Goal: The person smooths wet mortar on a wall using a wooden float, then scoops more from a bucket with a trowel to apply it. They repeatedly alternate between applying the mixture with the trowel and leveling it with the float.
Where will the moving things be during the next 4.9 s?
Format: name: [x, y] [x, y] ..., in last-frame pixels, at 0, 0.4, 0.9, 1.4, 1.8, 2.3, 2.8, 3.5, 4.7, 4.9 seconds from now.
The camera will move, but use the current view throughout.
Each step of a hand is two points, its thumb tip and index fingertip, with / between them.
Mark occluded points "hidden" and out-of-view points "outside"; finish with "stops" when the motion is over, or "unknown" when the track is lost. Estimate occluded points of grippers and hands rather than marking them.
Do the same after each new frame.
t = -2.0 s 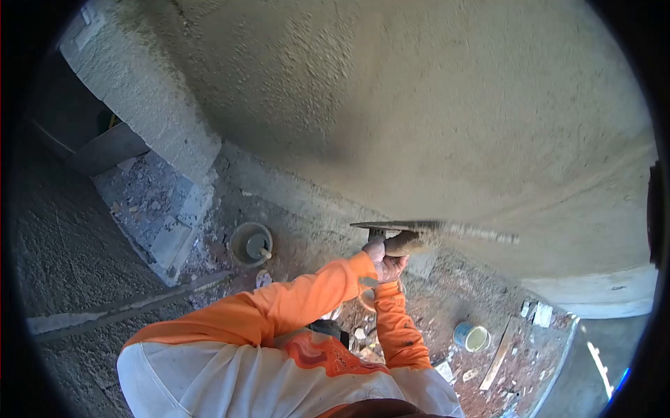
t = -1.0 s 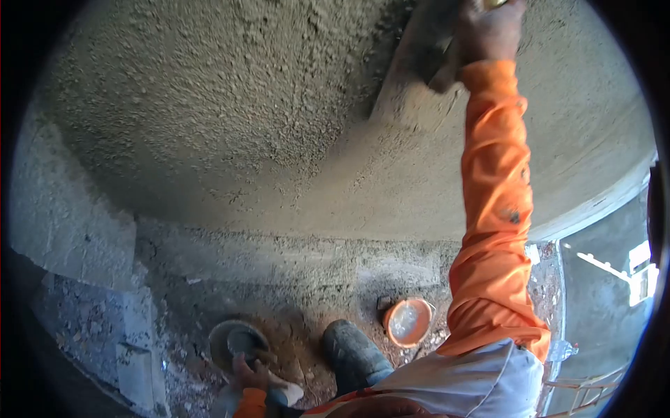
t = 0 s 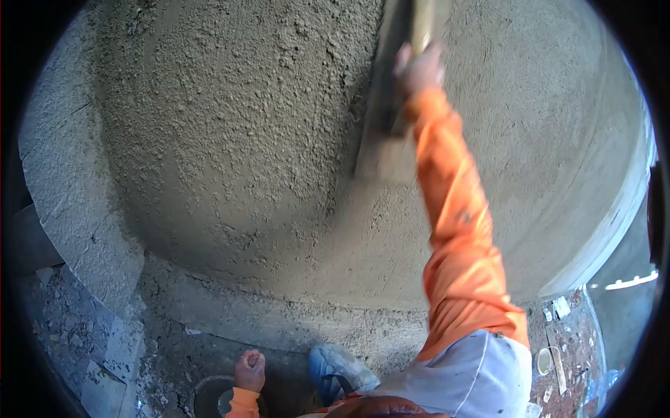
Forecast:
long wooden float: [406, 73] [444, 61] [348, 155] [435, 104] [359, 97] [346, 197] [366, 125] [366, 208] [428, 45] outside
left hand: [262, 357]/[257, 354] [271, 364]/[265, 361] [287, 365]/[282, 362] [277, 374]/[269, 370] [283, 366]/[277, 361] [282, 378]/[274, 373] [284, 370]/[277, 364] [279, 387]/[272, 382] [261, 384]/[252, 380] [256, 380]/[250, 376]
right hand: [402, 48]/[430, 48] [464, 11]/[482, 20] [349, 186]/[369, 163] [445, 65]/[464, 64] [350, 43]/[362, 29] [369, 219]/[373, 185] [356, 71]/[366, 53] [384, 233]/[391, 211] [429, 31]/[442, 30] outside

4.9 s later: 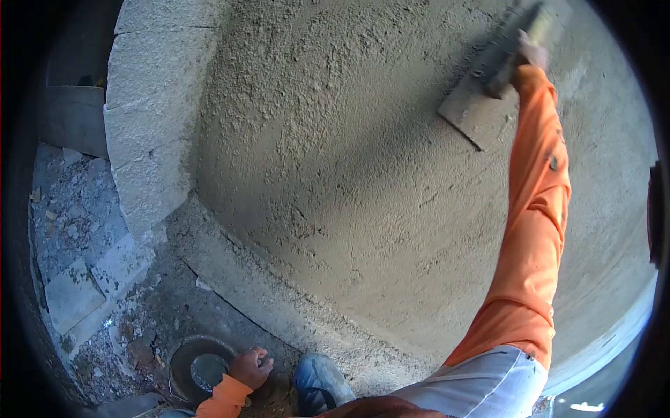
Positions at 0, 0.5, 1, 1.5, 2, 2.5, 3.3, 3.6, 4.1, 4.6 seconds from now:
long wooden float: [508, 68] [352, 160] [487, 91] [336, 200] [434, 79] [417, 123] [538, 124] [416, 174] [505, 7] [315, 67]
left hand: [272, 362]/[263, 356] [273, 365]/[266, 357] [251, 353]/[245, 347] [266, 353]/[261, 346] [234, 335]/[232, 333] [237, 334]/[237, 335] [208, 309]/[205, 308] [214, 308]/[212, 308] [203, 305]/[200, 305] [213, 313]/[211, 312]
right hand: [514, 31]/[525, 46] [345, 189]/[370, 166] [491, 72]/[507, 71] [323, 228]/[346, 212] [439, 44]/[464, 43] [412, 137]/[433, 123] [544, 64]/[552, 70] [414, 201]/[441, 188] outside [307, 81]/[332, 63]

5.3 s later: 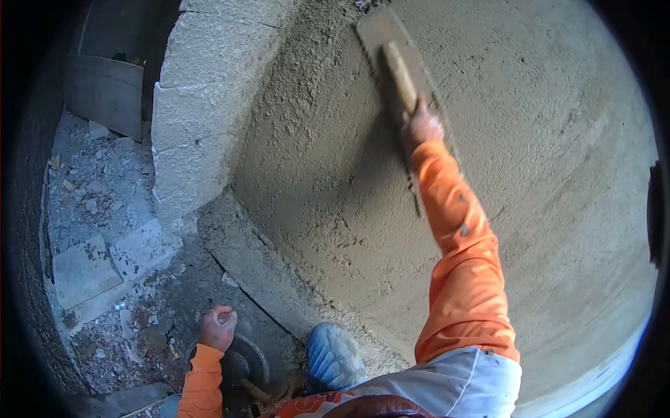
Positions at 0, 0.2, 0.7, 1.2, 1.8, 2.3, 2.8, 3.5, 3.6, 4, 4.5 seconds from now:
long wooden float: [406, 99] [447, 49] [474, 62] [363, 233] [467, 144] [339, 276] [394, 105] outside outside outside [337, 51]
left hand: [232, 314]/[229, 311] [226, 309]/[223, 308] [238, 297]/[236, 297] [246, 305]/[242, 303] [254, 309]/[250, 307] [264, 328]/[259, 323] [229, 343]/[227, 344] unknown
right hand: [405, 114]/[422, 96] [448, 46]/[466, 40] [469, 35]/[476, 42] [373, 246]/[370, 224] [467, 82]/[476, 79] [344, 290]/[345, 273] [395, 132]/[414, 111] outside [379, 5]/outside outside [327, 69]/[348, 54]

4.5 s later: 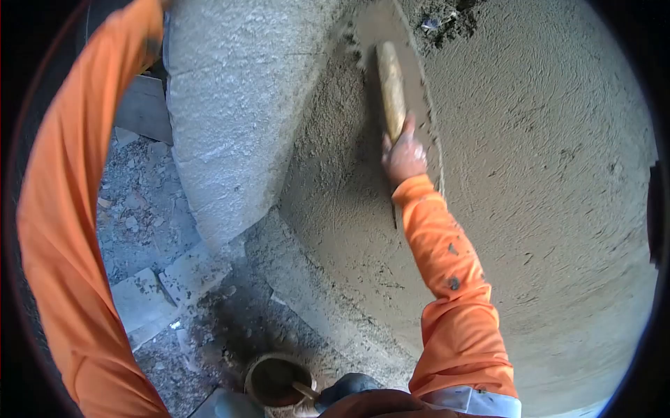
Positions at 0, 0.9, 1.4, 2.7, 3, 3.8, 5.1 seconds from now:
long wooden float: [400, 110] [533, 93] [339, 154] hidden hidden [447, 145] hidden
right hand: [387, 138]/[414, 115] [536, 45]/[558, 53] [323, 171]/[349, 159] unknown

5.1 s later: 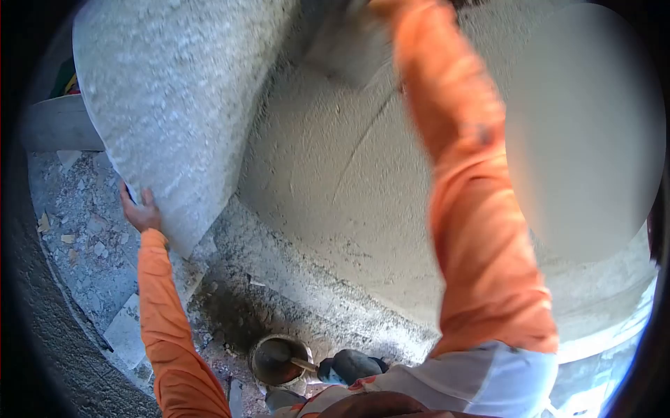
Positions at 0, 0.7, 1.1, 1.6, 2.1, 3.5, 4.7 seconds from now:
long wooden float: hidden [362, 200] [589, 134] [370, 248] [445, 392] [419, 326] [428, 323]

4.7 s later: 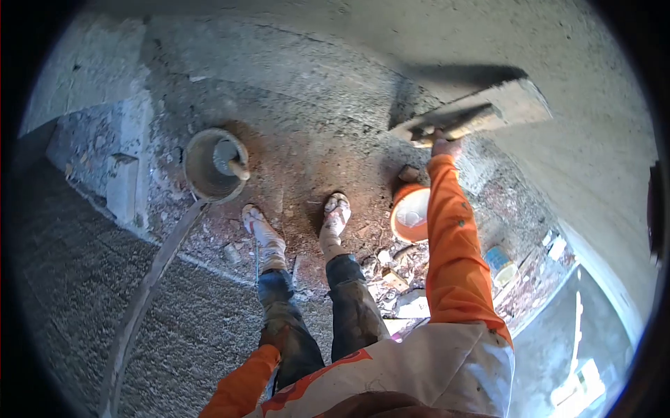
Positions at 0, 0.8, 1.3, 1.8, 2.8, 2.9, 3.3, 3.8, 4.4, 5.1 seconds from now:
dark mortar bucket: [216, 165] [216, 165] [216, 165] [228, 151] [157, 115] [159, 116] [155, 117] [154, 116] stops
steel trowel with wooden handle: [231, 162] [231, 162] [231, 162] [236, 160] [276, 68] [263, 56] [203, 52] [189, 51] [192, 40] [185, 65]
left hand: [289, 327]/[265, 328] [249, 273]/[243, 286] [197, 190]/[204, 194] [194, 164]/[200, 170] [128, 130]/[139, 139] [130, 131]/[141, 141] [126, 132]/[137, 139] [126, 131]/[137, 137] [127, 130]/[136, 132] [125, 128]/[136, 131]
right hand: [437, 127]/[454, 126] [382, 232]/[388, 221] [232, 181]/[242, 159] [254, 190]/[258, 178] [236, 94]/[247, 89] [224, 87]/[235, 83] [182, 79]/[191, 75] [176, 84]/[181, 78] [177, 44]/[192, 41] [183, 82]/[187, 77]

